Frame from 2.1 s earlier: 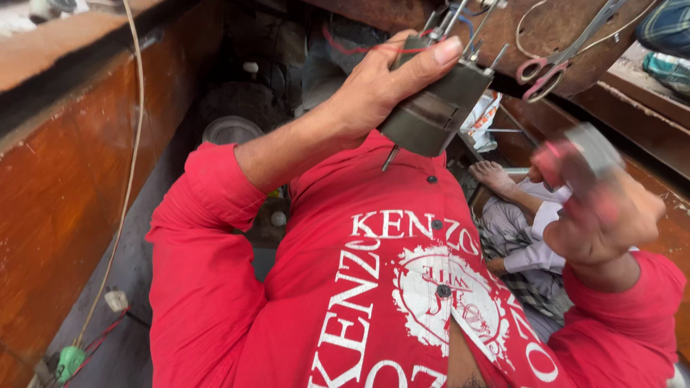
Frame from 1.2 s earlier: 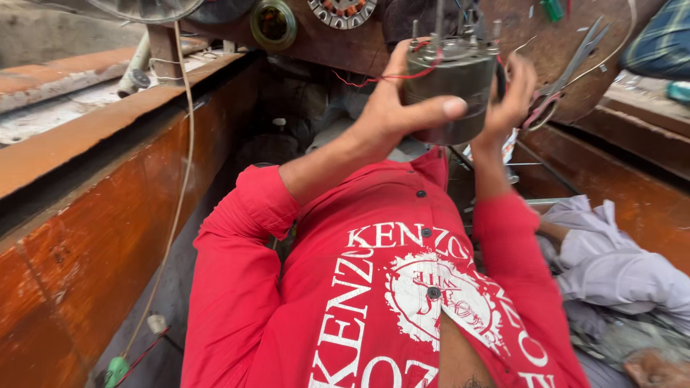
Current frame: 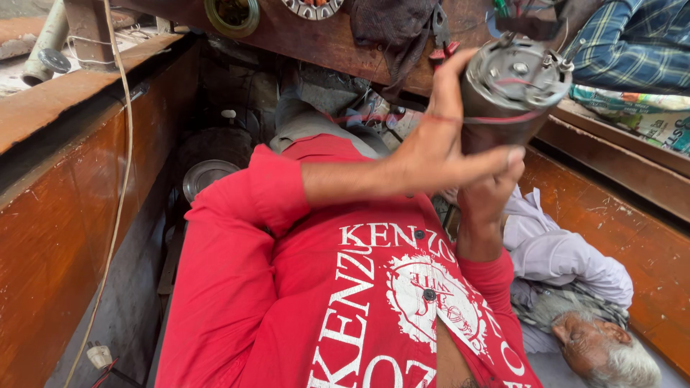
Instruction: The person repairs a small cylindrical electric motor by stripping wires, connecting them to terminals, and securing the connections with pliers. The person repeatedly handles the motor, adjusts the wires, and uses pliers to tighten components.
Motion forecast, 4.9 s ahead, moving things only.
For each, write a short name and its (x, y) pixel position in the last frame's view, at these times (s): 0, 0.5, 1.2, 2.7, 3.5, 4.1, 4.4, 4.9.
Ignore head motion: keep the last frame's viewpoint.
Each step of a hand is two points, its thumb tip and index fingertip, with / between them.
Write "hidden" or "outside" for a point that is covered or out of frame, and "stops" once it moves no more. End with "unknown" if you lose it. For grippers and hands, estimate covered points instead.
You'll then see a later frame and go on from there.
cylindrical electric motor with wires and bracket: (509, 99) (484, 125) (470, 130) (392, 123) (442, 82) (438, 87) (470, 107) (447, 90)
red and black handled pliers: (442, 47) (442, 47) (442, 47) (464, 141) (456, 68) stops
left hand: (511, 158)/(473, 54) (478, 145)/(502, 72) (451, 122)/(493, 88) (377, 82)/(418, 93) (423, 79)/(425, 35) (452, 100)/(421, 24) (459, 154)/(452, 41) (461, 131)/(451, 46)
right hand: (480, 142)/(480, 131) (467, 169)/(460, 177) (461, 134)/(448, 122) (469, 143)/(458, 129) (434, 124)/(456, 116) (442, 127)/(432, 132) (455, 149)/(447, 161) (435, 134)/(427, 148)

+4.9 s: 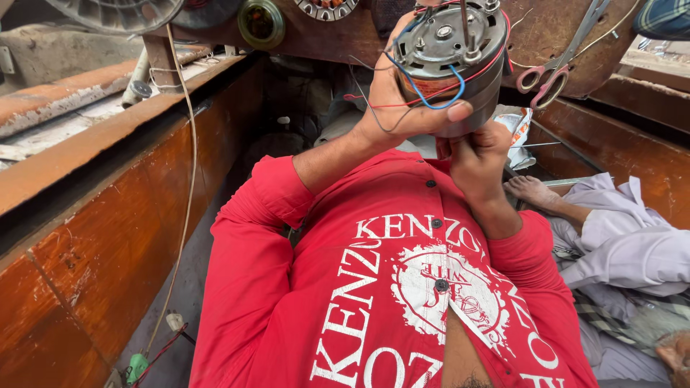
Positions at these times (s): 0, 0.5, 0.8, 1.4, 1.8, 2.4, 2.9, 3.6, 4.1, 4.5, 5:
cylindrical electric motor with wires and bracket: (453, 70) (452, 61) (449, 55) (455, 53) (461, 54) (451, 48) (440, 27) (429, 19) (425, 20) (424, 17) (441, 19)
red and black handled pliers: (493, 46) (493, 46) (493, 46) (493, 46) (493, 46) (493, 46) (483, 25) (454, 73) (446, 73) (450, 72) (469, 87)
left hand: (462, 112)/(444, 23) (468, 96)/(433, 16) (468, 94)/(436, 19) (485, 90)/(438, 15) (471, 93)/outside (422, 86)/outside (415, 58)/(476, 7) (410, 45)/outside (405, 45)/outside (404, 44)/outside (436, 24)/outside
right hand: (451, 119)/(444, 135) (454, 107)/(448, 112) (461, 107)/(451, 97) (460, 107)/(450, 114) (481, 129)/(526, 115) (485, 115)/(489, 119) (488, 64)/(510, 21) (465, 111)/(468, 85) (461, 116)/(454, 85) (465, 113)/(456, 85) (484, 127)/(481, 98)

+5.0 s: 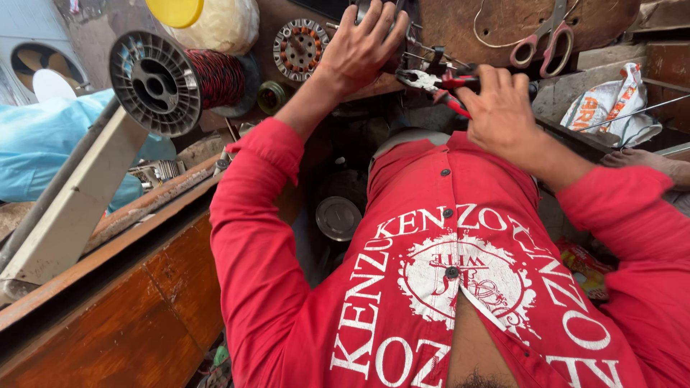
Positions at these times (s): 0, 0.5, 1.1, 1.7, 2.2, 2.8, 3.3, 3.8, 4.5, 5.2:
cylindrical electric motor with wires and bracket: (386, 43) (360, 12) (343, 27) (389, 50) (378, 96) (375, 110) (382, 126) (372, 131) (358, 64) (384, 54)
red and black handled pliers: (442, 85) (450, 74) (436, 88) (469, 64) (520, 59) (487, 69) (500, 65) (477, 81) (443, 19) (438, 38)
left hand: (389, 47)/(400, 8) (392, 11)/outside (372, 26)/(295, 14) (409, 61)/outside (392, 97)/(354, 70) (394, 109)/(355, 76) (395, 134)/(370, 84) (390, 142)/(365, 89) (327, 88)/(345, 50) (356, 88)/(382, 38)
right hand: (475, 116)/(459, 90) (461, 123)/(461, 75) (449, 125)/(442, 84) (482, 76)/(479, 46) (528, 75)/(538, 40) (514, 78)/(497, 43) (519, 39)/(510, 10) (482, 79)/(474, 46) (450, 48)/(458, 27) (423, 87)/(421, 96)

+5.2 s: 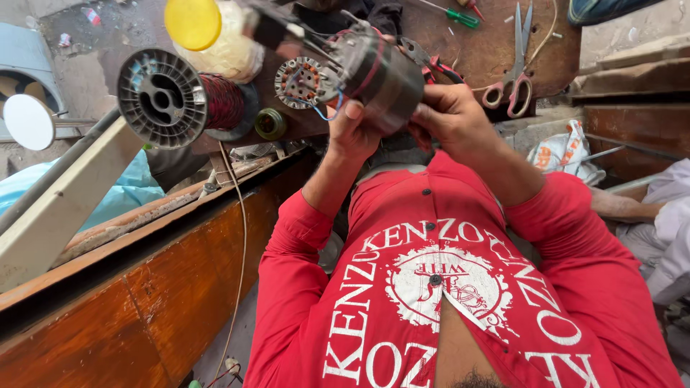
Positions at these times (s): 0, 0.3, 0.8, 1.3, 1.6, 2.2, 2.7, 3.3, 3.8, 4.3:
cylindrical electric motor with wires and bracket: (382, 82) (383, 82) (385, 83) (384, 79) (383, 92) (350, 113) (341, 113) (338, 99) (350, 77) (364, 78)
red and black handled pliers: (429, 67) (429, 67) (429, 67) (429, 67) (429, 67) (429, 67) (478, 105) (443, 59) (433, 63) (433, 63)
left hand: (357, 106)/(380, 69) (386, 105)/(377, 58) (385, 114)/(365, 56) (397, 100)/(357, 54) (368, 114)/(376, 57) (313, 112)/(359, 81) (308, 109)/(345, 87) (308, 99)/(335, 79) (334, 82)/(332, 66) (356, 84)/(330, 56)
right hand: (414, 112)/(411, 121) (415, 116)/(409, 121) (423, 114)/(412, 120) (423, 107)/(413, 106) (424, 135)/(419, 140) (452, 87)/(472, 46) (460, 109)/(461, 90) (438, 84)/(452, 61) (380, 105)/(385, 86) (401, 108)/(397, 113)

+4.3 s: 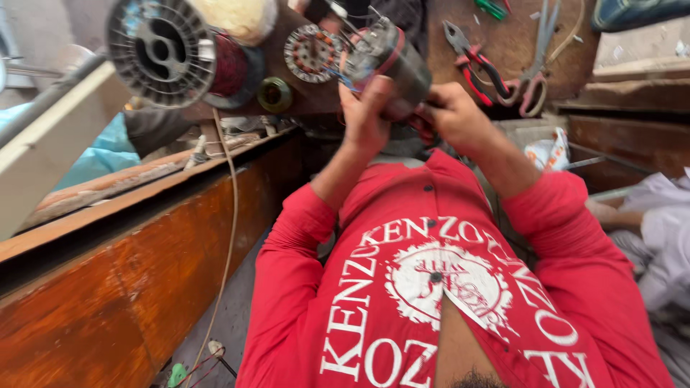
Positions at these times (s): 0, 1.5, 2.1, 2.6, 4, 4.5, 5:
cylindrical electric motor with wires and bracket: (388, 71) (409, 101) (396, 84) (402, 101) (419, 78) (417, 79) (413, 90)
left hand: (384, 78)/(356, 42) (397, 145)/(413, 69) (413, 125)/(381, 56) (368, 114)/(426, 59) (329, 99)/(346, 53) (336, 136)/(343, 115) (374, 94)/(367, 59)
right hand: (421, 107)/(414, 111) (436, 130)/(431, 147) (437, 121)/(425, 113) (430, 139)/(427, 152) (439, 117)/(426, 131) (440, 115)/(429, 130) (437, 125)/(428, 140)

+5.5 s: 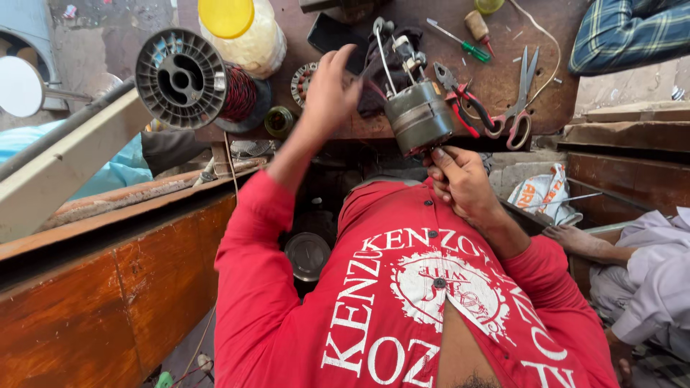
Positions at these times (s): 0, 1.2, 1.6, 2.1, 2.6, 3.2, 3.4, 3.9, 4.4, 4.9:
cylindrical electric motor with wires and bracket: (420, 119) (435, 120) (433, 102) (397, 106) (375, 108) (377, 106) (348, 103) (352, 130) (432, 146) (464, 149)
red and black handled pliers: (458, 97) (458, 97) (458, 97) (458, 97) (458, 97) (458, 97) (458, 97) (422, 82) (514, 109) (563, 127)
left hand: (361, 75)/(353, 53) (409, 126)/(456, 66) (450, 119)/(415, 64) (418, 127)/(357, 64) (389, 121)/(342, 67) (384, 129)/(343, 65) (366, 129)/(344, 74) (351, 132)/(359, 93) (422, 138)/(440, 114) (456, 108)/(480, 130)
right hand: (439, 151)/(430, 165) (456, 161)/(438, 162) (455, 147)/(444, 146) (467, 115)/(472, 98) (406, 124)/(400, 106) (431, 96)/(440, 84) (454, 97)/(472, 79) (464, 118)/(473, 91) (501, 152)/(522, 104) (541, 180)/(535, 135)

